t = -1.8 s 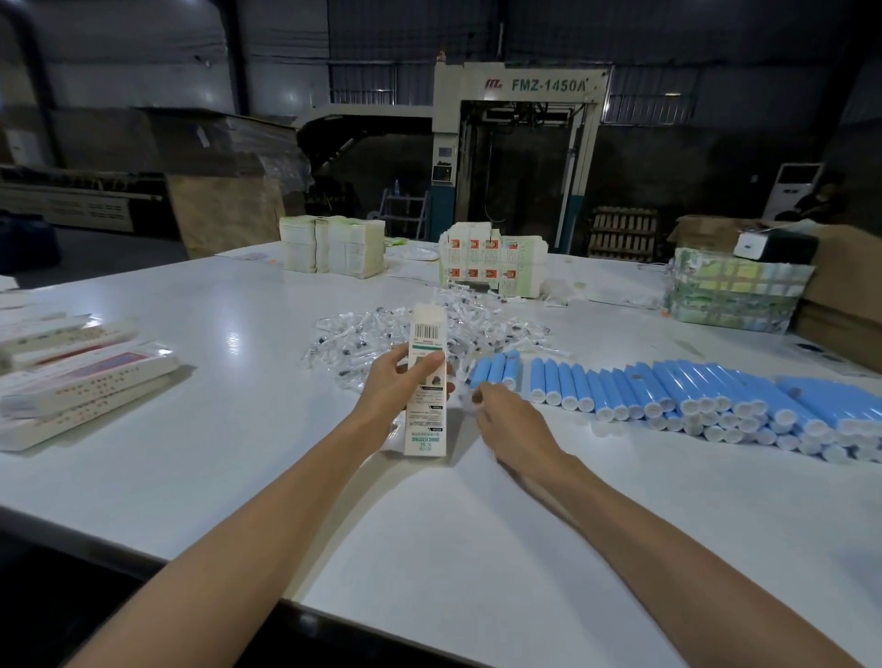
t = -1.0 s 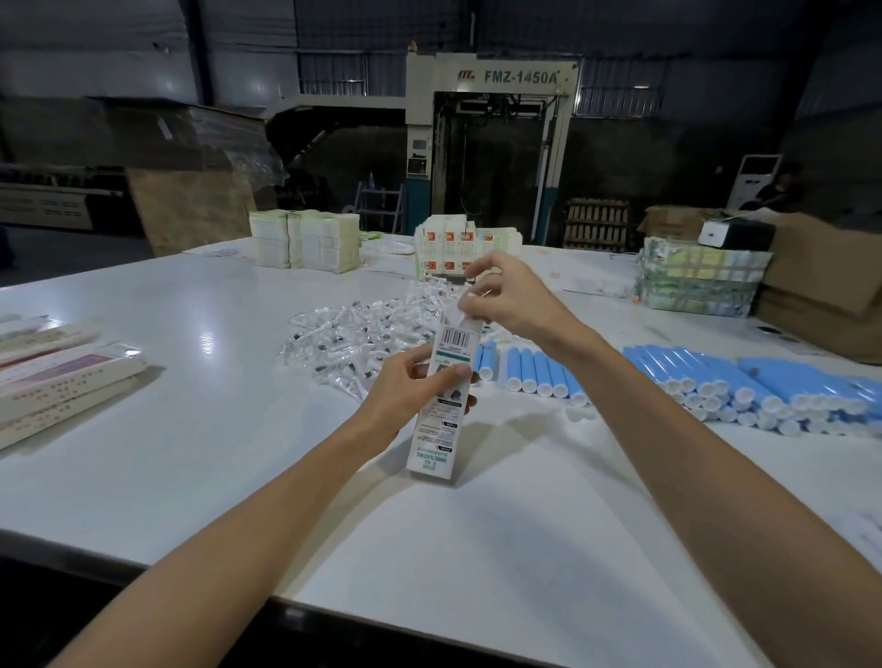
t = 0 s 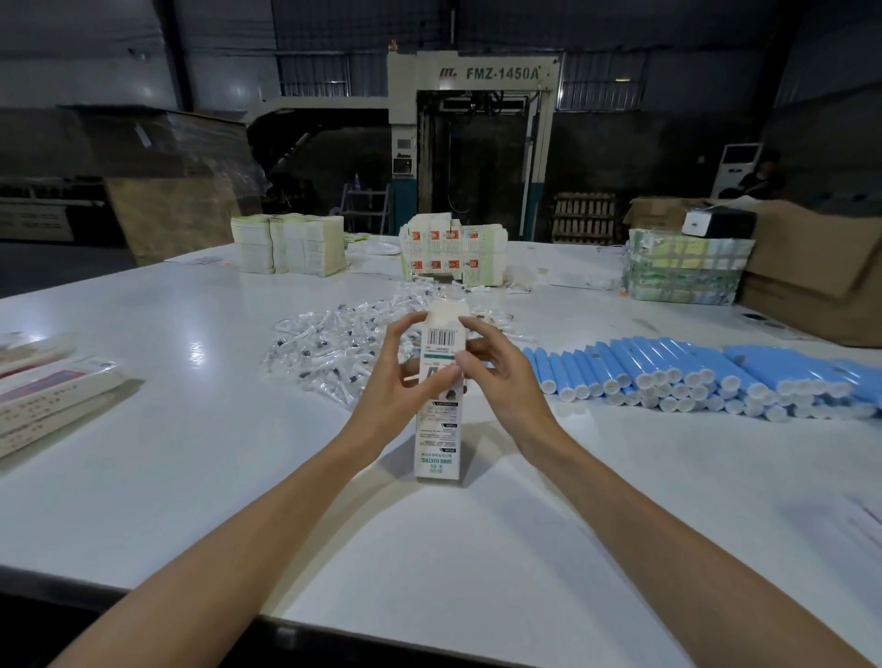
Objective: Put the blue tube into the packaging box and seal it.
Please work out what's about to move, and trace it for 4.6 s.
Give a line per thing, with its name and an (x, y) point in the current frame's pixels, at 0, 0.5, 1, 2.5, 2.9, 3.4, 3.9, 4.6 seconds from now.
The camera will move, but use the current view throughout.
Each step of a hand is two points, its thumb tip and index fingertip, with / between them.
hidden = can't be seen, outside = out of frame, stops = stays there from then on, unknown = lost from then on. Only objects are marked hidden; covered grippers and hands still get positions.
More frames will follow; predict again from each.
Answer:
white printed packaging box: (440, 399) (443, 411) (449, 427) (452, 420) (452, 433) (454, 439) (462, 405) (773, 380)
left hand: (453, 361)/(425, 314) (449, 356)/(440, 325) (462, 374)/(458, 344) (462, 364)/(453, 328) (451, 362)/(446, 339) (454, 359)/(450, 349) (440, 348)/(434, 338) (509, 453)/(533, 437)
right hand: (461, 349)/(460, 318) (466, 356)/(458, 343) (487, 344)/(482, 339) (472, 348)/(466, 333) (464, 358)/(453, 337) (466, 359)/(455, 348) (468, 351)/(436, 373) (737, 359)/(749, 363)

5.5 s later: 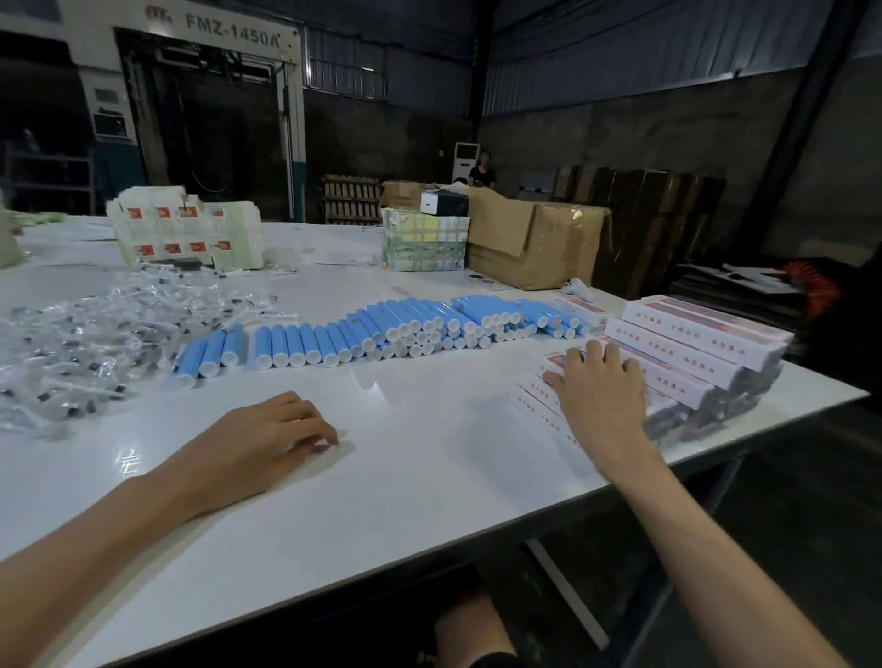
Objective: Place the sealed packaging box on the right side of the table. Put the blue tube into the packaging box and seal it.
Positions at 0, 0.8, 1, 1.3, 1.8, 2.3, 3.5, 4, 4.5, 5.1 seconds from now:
white printed packaging box: (572, 399) (518, 392) stops
white printed packaging box: outside outside outside outside outside outside (106, 323) (91, 334) (131, 334) (99, 333)
blue tube: hidden hidden hidden hidden hidden hidden hidden (339, 334) (283, 259) hidden
left hand: (317, 440)/(332, 441) (226, 396)/(241, 398) (215, 394)/(226, 399) (38, 397)/(42, 380) outside outside (190, 345)/(211, 347) (217, 356)/(221, 347) (229, 365)/(229, 351) (221, 356)/(228, 345)
right hand: (548, 370)/(577, 358) (245, 351)/(262, 374) (235, 362)/(248, 387) (230, 372)/(248, 397) (218, 377)/(239, 399) (217, 377)/(236, 399) (334, 362)/(324, 365) (343, 343)/(347, 355) (273, 249)/(298, 247) (256, 300)/(255, 302)

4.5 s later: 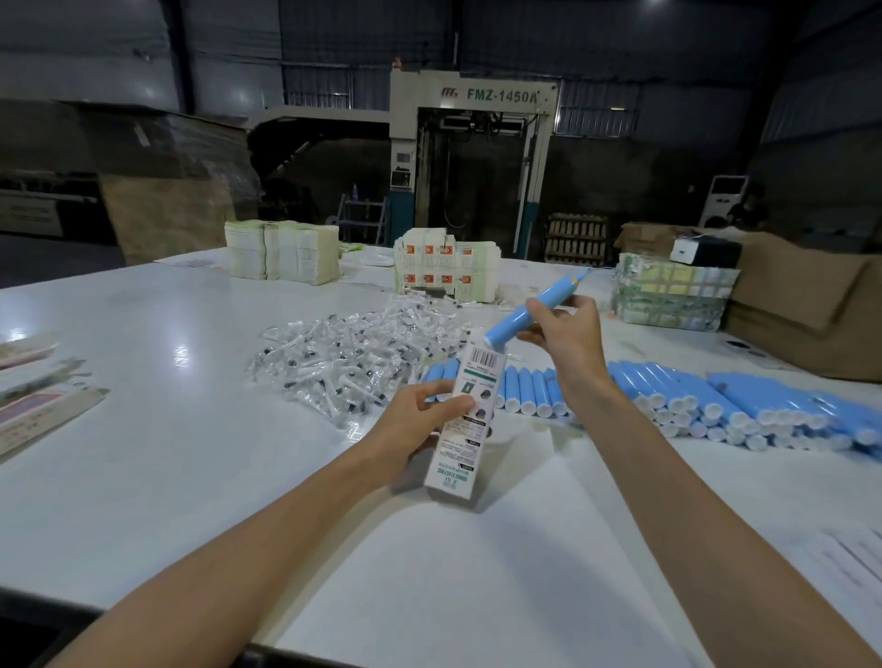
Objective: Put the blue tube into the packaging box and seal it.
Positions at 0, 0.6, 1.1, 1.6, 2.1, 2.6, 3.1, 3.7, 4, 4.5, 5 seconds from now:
white printed packaging box: (466, 420) (451, 413) (354, 340) (342, 338) (480, 431) (485, 426) (491, 420) (519, 428) (520, 436) (524, 450) (526, 462)
small white part in clear wrapper: hidden hidden hidden (404, 374) (531, 316) (491, 343) hidden hidden hidden hidden hidden
left hand: (469, 403)/(468, 388) (464, 393)/(469, 383) (360, 333)/(373, 328) (357, 335)/(367, 330) (487, 414)/(478, 399) (484, 407)/(475, 392) (481, 402)/(461, 363) (490, 414)/(475, 352) (496, 420)/(485, 354) (500, 430)/(491, 369) (501, 437)/(500, 375)
right hand: (528, 299)/(550, 299) (501, 345)/(499, 346) (384, 395)/(376, 385) (413, 390)/(403, 390) (528, 318)/(557, 286) (495, 339)/(500, 333) (484, 379)/(495, 343) (494, 388)/(493, 362) (528, 357)/(520, 351) (522, 360)/(509, 365) (522, 374)/(514, 368)

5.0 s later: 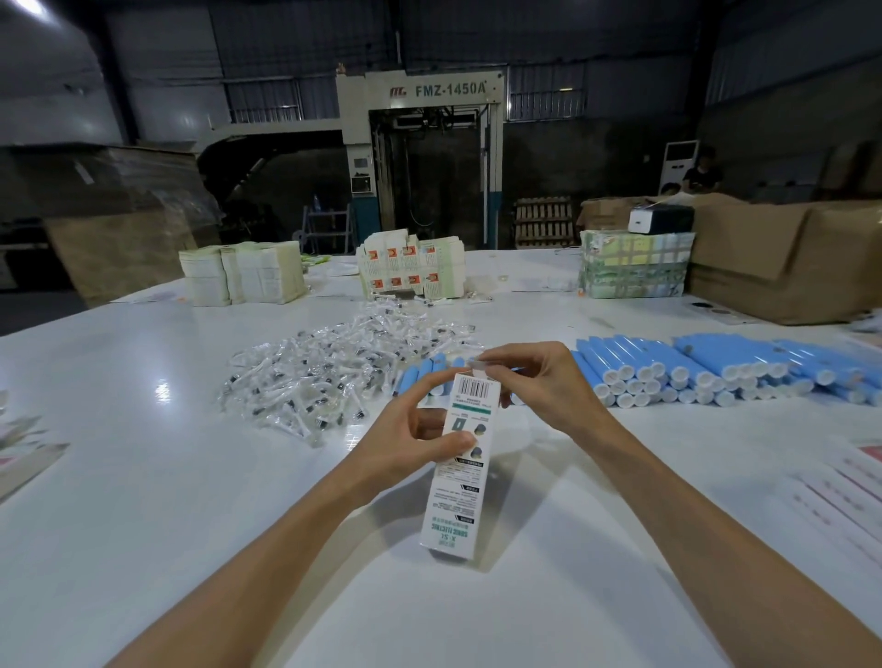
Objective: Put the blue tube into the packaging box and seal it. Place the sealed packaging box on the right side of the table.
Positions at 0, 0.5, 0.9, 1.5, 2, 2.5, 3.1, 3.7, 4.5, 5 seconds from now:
white printed packaging box: (462, 464) (459, 458) (462, 461) (462, 450) (461, 460) (458, 426) (779, 418) outside outside hidden
left hand: (471, 433)/(463, 371) (471, 429)/(450, 365) (474, 433)/(448, 367) (460, 401)/(444, 356) (452, 395)/(444, 373) (431, 381)/(420, 357) (471, 447)/(487, 416) (470, 454)/(493, 443) (446, 432)/(464, 430) (407, 426)/(410, 428)
right hand: (485, 367)/(477, 362) (483, 353)/(471, 361) (481, 369)/(471, 368) (467, 371)/(459, 360) (465, 378)/(456, 373) (457, 375)/(426, 389) (716, 373)/(730, 369) outside (570, 359)/(584, 381) (431, 410)/(442, 431)

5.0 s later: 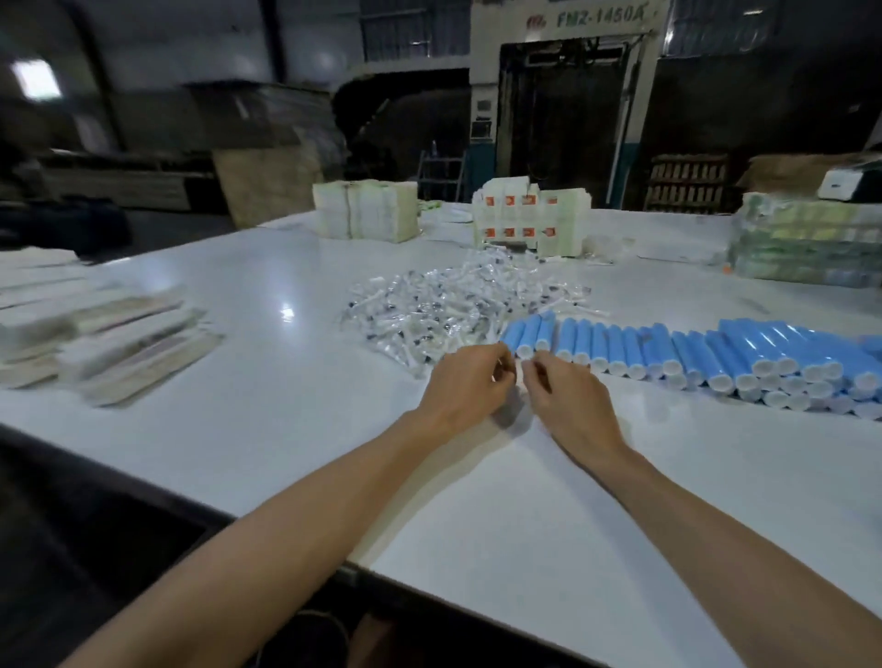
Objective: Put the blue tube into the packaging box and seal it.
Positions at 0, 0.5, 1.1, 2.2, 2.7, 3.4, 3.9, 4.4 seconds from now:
white printed packaging box: (154, 366) (146, 375) (184, 340) (585, 320) (567, 310) (627, 302) (646, 326) (650, 314)
blue tube: hidden hidden hidden (658, 342) (666, 345) (639, 242) (629, 245) (639, 269)
left hand: (504, 374)/(506, 377) (218, 350)/(203, 332) (204, 338)/(178, 343) (526, 338)/(524, 335) (536, 345)/(537, 340) (558, 354)/(557, 352) (575, 373)/(572, 362) (567, 366)/(565, 354)
right hand: (532, 363)/(540, 387) (504, 373)/(522, 397) (505, 373)/(519, 395) (644, 356)/(652, 334) (652, 372)/(678, 321) (633, 234)/(613, 244) (609, 249)/(627, 257) (616, 271)/(623, 275)

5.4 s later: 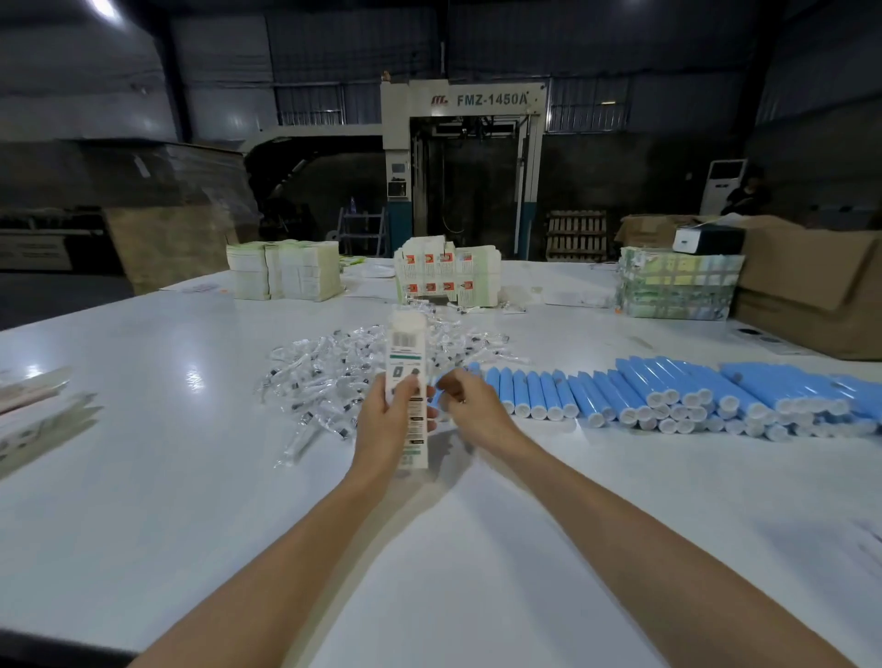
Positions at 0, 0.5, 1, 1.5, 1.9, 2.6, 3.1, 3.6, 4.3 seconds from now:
white printed packaging box: (408, 393) (385, 386) (415, 390) (464, 424) (473, 428) (481, 426) (484, 443) (491, 458) (496, 472)
small white part in clear wrapper: hidden hidden (469, 413) (535, 291) (492, 322) hidden hidden hidden hidden
left hand: (406, 378)/(410, 371) (382, 370)/(386, 367) (416, 376)/(422, 366) (480, 411)/(471, 390) (486, 413)/(479, 393) (498, 412)/(487, 387) (500, 420)/(476, 355) (503, 423)/(483, 373) (518, 433)/(490, 381)
right hand: (444, 396)/(436, 390) (398, 388)/(386, 402) (479, 426)/(474, 381) (531, 297)/(547, 269) (491, 333)/(496, 301) (502, 379)/(511, 346) (510, 385)/(502, 366) (518, 382)/(508, 376) (533, 365)/(520, 379)

